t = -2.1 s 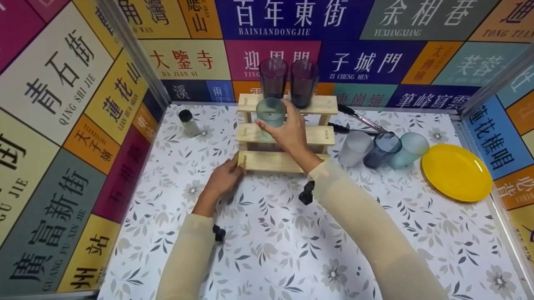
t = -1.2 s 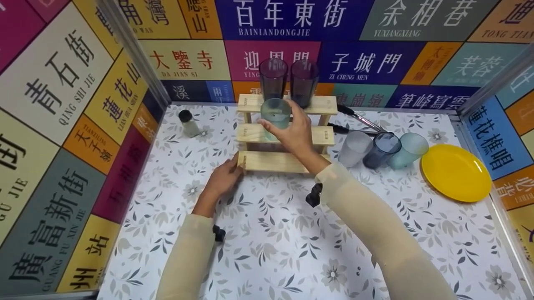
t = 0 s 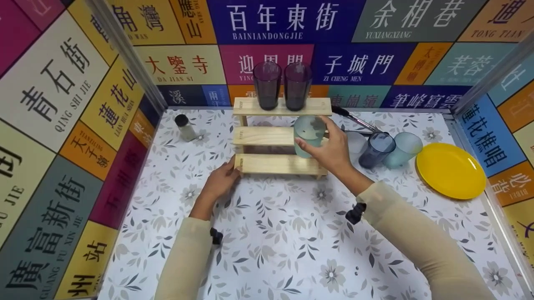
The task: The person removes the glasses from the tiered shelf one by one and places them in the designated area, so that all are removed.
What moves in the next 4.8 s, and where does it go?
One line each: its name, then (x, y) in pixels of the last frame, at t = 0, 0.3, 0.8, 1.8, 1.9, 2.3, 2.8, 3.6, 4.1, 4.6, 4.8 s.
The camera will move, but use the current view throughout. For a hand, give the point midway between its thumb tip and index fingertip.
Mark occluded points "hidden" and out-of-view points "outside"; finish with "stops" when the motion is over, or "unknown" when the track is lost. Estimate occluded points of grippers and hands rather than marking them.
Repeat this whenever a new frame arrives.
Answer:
light teal plastic cup: (308, 135) (322, 140) (346, 154) (359, 173) (358, 173) (358, 173) (357, 173) (358, 174) (345, 177) stops
right hand: (310, 124) (324, 130) (344, 143) (359, 163) (359, 164) (360, 164) (360, 163) (363, 160) (367, 147) (357, 125) (352, 117)

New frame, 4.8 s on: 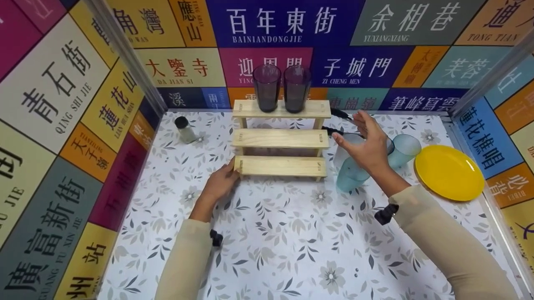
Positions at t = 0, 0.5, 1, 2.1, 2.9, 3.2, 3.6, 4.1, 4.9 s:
dark translucent tumbler: (296, 89) (296, 89) (296, 89) (296, 88) (295, 89) (296, 89) (299, 90) (307, 94) (325, 100)
right hand: (350, 119) (330, 103) (314, 88) (299, 72) (296, 74) (297, 74) (300, 74) (308, 79) (325, 85)

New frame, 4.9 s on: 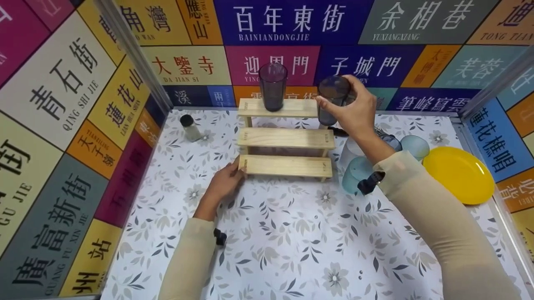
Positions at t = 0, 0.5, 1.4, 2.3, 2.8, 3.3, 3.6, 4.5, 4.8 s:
dark translucent tumbler: (332, 100) (344, 107) (367, 124) (389, 141) (398, 149) (401, 157) (401, 161) (394, 174) (393, 175)
right hand: (332, 85) (346, 92) (368, 110) (391, 127) (399, 135) (403, 143) (404, 149) (397, 163) (395, 164)

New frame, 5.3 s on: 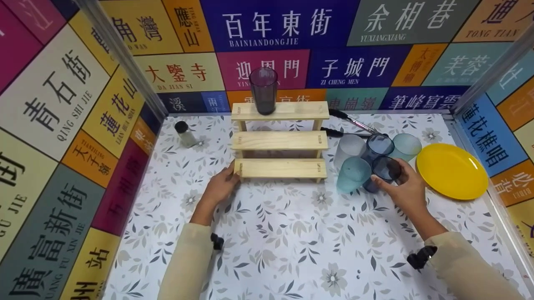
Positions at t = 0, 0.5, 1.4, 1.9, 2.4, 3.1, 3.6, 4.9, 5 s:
right hand: (385, 164) (386, 163) (391, 159) (394, 143) (374, 124) (326, 107) (300, 100) (269, 80) (269, 79)

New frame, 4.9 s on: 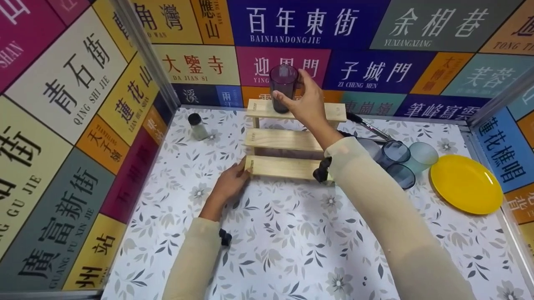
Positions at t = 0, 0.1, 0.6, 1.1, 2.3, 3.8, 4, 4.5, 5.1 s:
dark translucent tumbler: (283, 88) (283, 88) (283, 88) (283, 87) (293, 92) (324, 107) (329, 110) (346, 116) (364, 123)
right hand: (289, 78) (289, 77) (287, 73) (285, 73) (295, 77) (326, 93) (332, 95) (347, 101) (366, 110)

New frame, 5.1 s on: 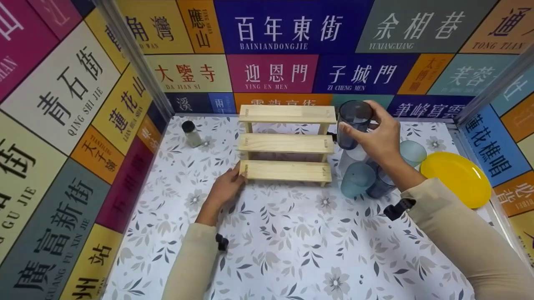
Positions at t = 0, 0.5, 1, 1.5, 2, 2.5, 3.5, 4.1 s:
dark translucent tumbler: (353, 124) (369, 131) (385, 141) (400, 149) (415, 157) (427, 162) (424, 174) (418, 179)
right hand: (354, 111) (371, 118) (388, 126) (405, 136) (421, 143) (433, 147) (429, 164) (422, 170)

